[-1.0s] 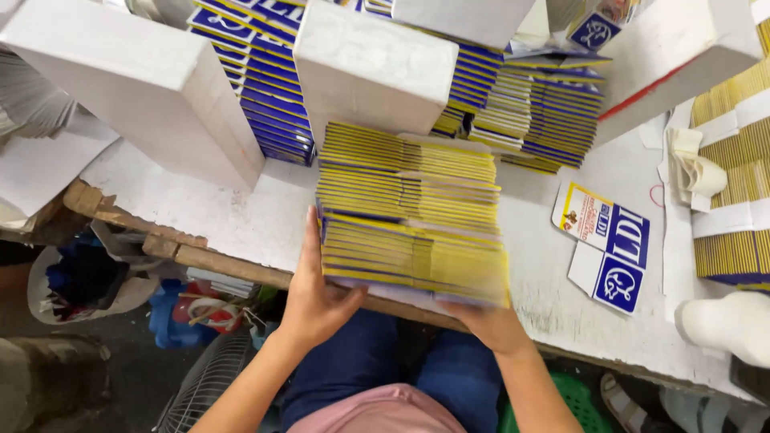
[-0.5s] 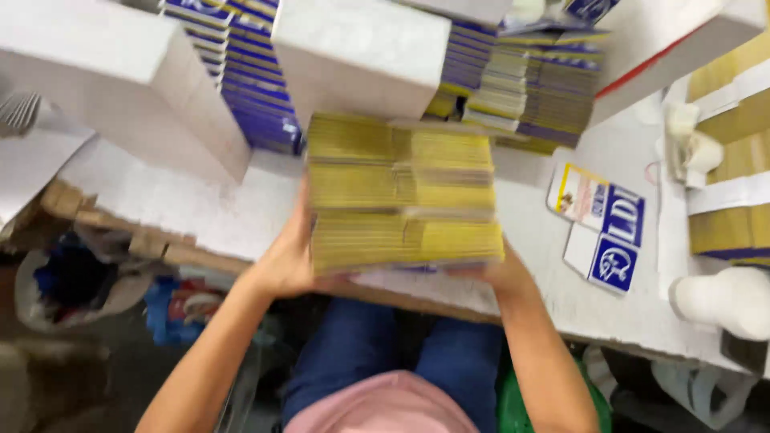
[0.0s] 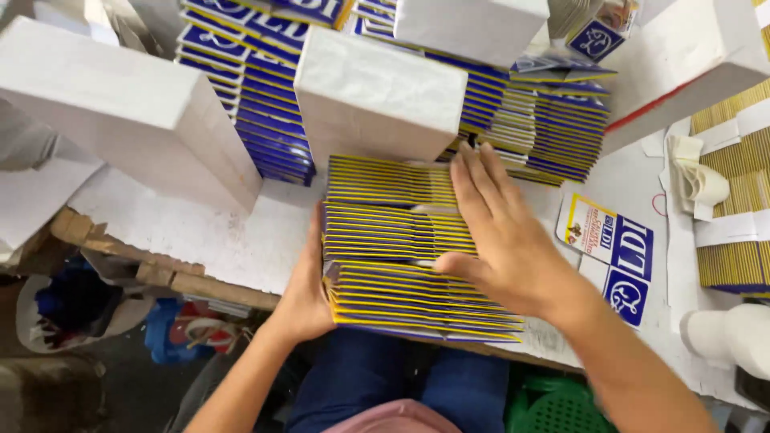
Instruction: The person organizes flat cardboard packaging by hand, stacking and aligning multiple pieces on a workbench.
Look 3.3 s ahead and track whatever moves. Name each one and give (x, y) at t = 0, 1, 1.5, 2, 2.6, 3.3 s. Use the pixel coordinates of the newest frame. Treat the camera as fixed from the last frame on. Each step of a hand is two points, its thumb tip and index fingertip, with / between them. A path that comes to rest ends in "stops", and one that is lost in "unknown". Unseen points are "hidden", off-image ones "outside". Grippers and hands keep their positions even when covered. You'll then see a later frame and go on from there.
stack of flat yellow and blue cartons: (415, 247) (402, 236) (476, 328) (436, 233) (439, 243) (433, 237)
left hand: (369, 287)/(314, 202) (366, 295)/(314, 219) outside/(332, 261) (380, 319)/(346, 192) (387, 340)/(329, 238) (348, 321)/(336, 283)
right hand: (434, 269)/(461, 163) (447, 302)/(438, 173) (540, 428)/(556, 309) (453, 309)/(454, 248) (431, 319)/(441, 281) (438, 317)/(448, 292)

